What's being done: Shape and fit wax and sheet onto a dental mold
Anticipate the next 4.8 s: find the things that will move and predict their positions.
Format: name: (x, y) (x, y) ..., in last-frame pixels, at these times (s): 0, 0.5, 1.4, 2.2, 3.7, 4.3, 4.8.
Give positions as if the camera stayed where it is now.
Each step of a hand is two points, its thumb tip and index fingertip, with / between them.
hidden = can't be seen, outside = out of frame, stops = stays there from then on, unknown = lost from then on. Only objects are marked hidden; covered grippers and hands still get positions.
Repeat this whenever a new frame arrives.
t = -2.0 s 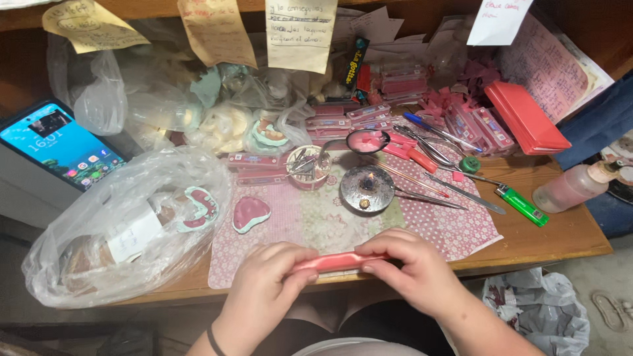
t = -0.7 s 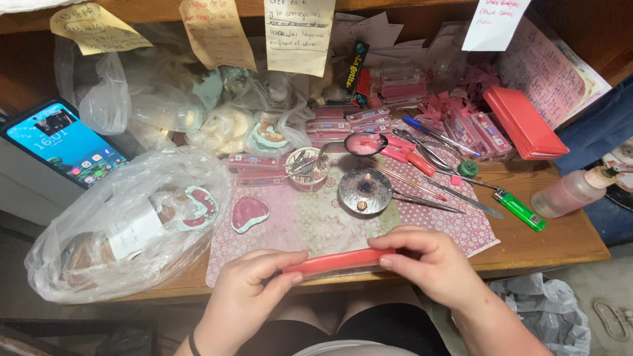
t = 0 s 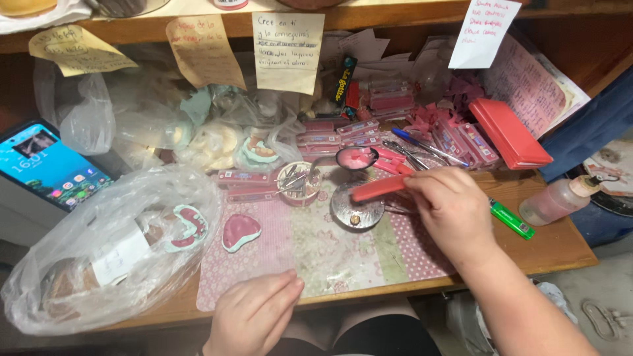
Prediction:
pink wax strip: (384, 187) (337, 215) (373, 205) (313, 273) (320, 273) (322, 268) (325, 270)
left hand: (292, 301)/(299, 285) (300, 304)/(294, 295) (292, 310)/(289, 299) (301, 280)/(297, 280) (296, 279)/(305, 269) (312, 274)/(300, 261) (327, 275)/(310, 268)
right hand: (408, 187)/(407, 182) (356, 216)/(350, 209) (400, 215)/(389, 205) (329, 273)/(317, 264) (344, 269)/(332, 264) (329, 281)/(320, 253) (326, 278)/(317, 261)

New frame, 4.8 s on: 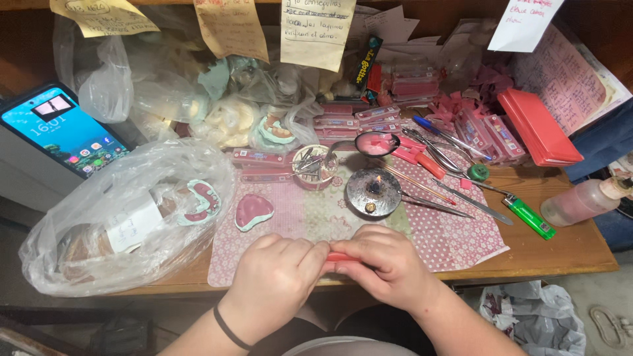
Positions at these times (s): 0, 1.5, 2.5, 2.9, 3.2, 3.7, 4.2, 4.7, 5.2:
pink wax strip: (336, 257) (338, 254) (331, 253) (323, 253) (319, 251) (322, 270) (328, 268) (339, 263) (339, 262)
left hand: (338, 262)/(321, 254) (347, 272)/(332, 239) (328, 260)/(320, 245) (308, 264)/(304, 248) (295, 265)/(297, 242) (326, 280)/(326, 266) (331, 278)/(319, 267) (335, 276)/(324, 263) (322, 274)/(315, 256)
right hand: (337, 265)/(329, 247) (350, 259)/(346, 251) (344, 258)/(341, 246) (344, 258)/(341, 245) (345, 256)/(342, 243) (345, 282)/(333, 267) (327, 277)/(342, 265) (350, 271)/(372, 264) (357, 269)/(378, 260)

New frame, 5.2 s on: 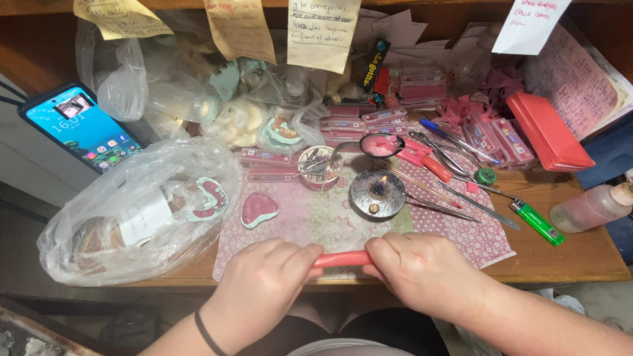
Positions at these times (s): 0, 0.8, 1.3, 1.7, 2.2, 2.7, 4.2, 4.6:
pink wax strip: (342, 259) (326, 263) (320, 269) (325, 267) (332, 264) (333, 263) (336, 266) (338, 267)
left hand: (325, 270)/(319, 252) (318, 283)/(314, 243) (320, 281)/(298, 275) (318, 282)/(295, 272) (317, 279)/(301, 264) (313, 279)/(298, 263) (322, 278)/(317, 263) (327, 281)/(305, 265)
right hand: (360, 267)/(382, 259) (335, 271)/(351, 269) (318, 279)/(346, 272) (326, 278)/(359, 269) (340, 276)/(370, 266) (353, 274)/(358, 258) (352, 274)/(377, 266) (358, 276)/(381, 268)

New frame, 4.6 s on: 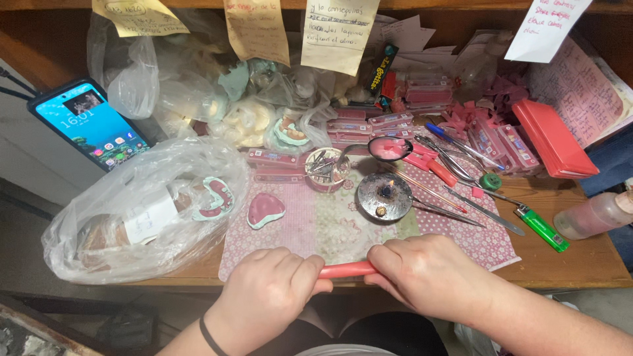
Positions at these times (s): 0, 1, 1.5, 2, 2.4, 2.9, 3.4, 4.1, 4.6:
pink wax strip: (346, 269) (337, 268) (353, 246) (332, 243) (304, 240) (302, 236) (301, 229) (298, 240) (304, 237)
dental mold with pink base plate: (265, 210) (265, 210) (265, 210) (292, 253) (301, 261) (301, 261) (301, 261) (301, 261) (301, 256)
left hand: (336, 282)/(314, 266) (318, 282)/(316, 260) (260, 242)/(264, 227) (300, 275)/(290, 211) (305, 253)/(290, 237) (292, 233)/(306, 264) (283, 228)/(307, 245) (267, 253)/(269, 234) (304, 277)/(298, 230)
right hand: (366, 278)/(389, 270) (359, 279)/(355, 259) (359, 260)/(365, 247) (337, 253)/(339, 227) (323, 238)/(309, 223) (319, 240)/(306, 221) (310, 236)/(303, 214) (309, 248)/(301, 225) (314, 252)/(312, 234)

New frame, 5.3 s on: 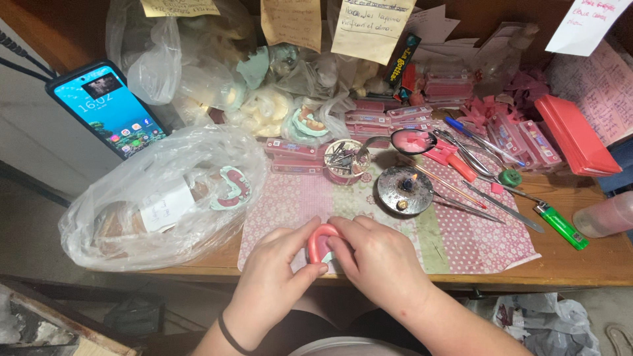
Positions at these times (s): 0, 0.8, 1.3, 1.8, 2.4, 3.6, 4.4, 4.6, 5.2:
pink wax strip: (323, 230) (326, 227) (330, 227) (331, 224) (335, 225) (383, 236) (386, 235) (387, 238) (390, 238)
dental mold with pink base plate: (322, 248) (323, 247) (325, 248) (327, 245) (331, 245) (283, 212) stops
flat metal scalpel: (507, 208) (507, 208) (507, 208) (507, 208) (507, 208) hidden (444, 245) (420, 246) (411, 245)
left hand: (325, 267)/(319, 219) (325, 268)/(327, 212) (330, 264)/(323, 214) (329, 262)/(325, 206) (334, 261)/(328, 211) (380, 246)/(379, 234) (397, 244)/(378, 243) stops
right hand: (333, 240)/(329, 227) (331, 236)/(333, 228) (337, 234)/(341, 233) (334, 231)/(348, 237) (354, 239)/(350, 231) (473, 215)/(474, 203) (458, 266)/(451, 248) (433, 276)/(422, 254) (423, 280)/(411, 251)

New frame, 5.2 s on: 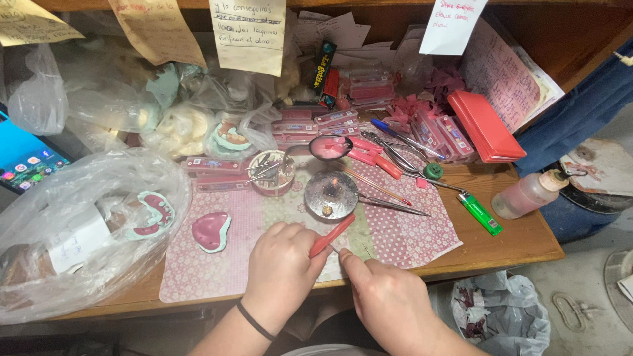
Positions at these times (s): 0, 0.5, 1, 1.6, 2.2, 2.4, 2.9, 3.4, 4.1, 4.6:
pink wax strip: (320, 244) (318, 264) (306, 249) (296, 235) (300, 243) (296, 233) (288, 237) (289, 240) (303, 228) (350, 172)
flat metal scalpel: (335, 249) (393, 248) (436, 215) stops
short pink wax offcut: hidden (359, 210) (356, 214) (405, 157) (394, 164) stops
left hand: (329, 248)/(308, 254) (336, 259)/(323, 256) (328, 250)/(320, 245) (307, 239)/(306, 227) (311, 246)/(306, 241) (317, 279)/(301, 223) (315, 274)/(285, 223) (314, 292)/(288, 226) (306, 268)/(293, 224) (241, 240)/(195, 205)
right hand: (358, 281)/(345, 254) (405, 256)/(403, 249) (370, 222)/(365, 208) (406, 171)/(409, 166) (314, 263)/(316, 230) (312, 249)/(317, 234) (305, 244)/(306, 228) (306, 251)/(312, 227) (321, 258)/(325, 237) (352, 199)/(358, 198)

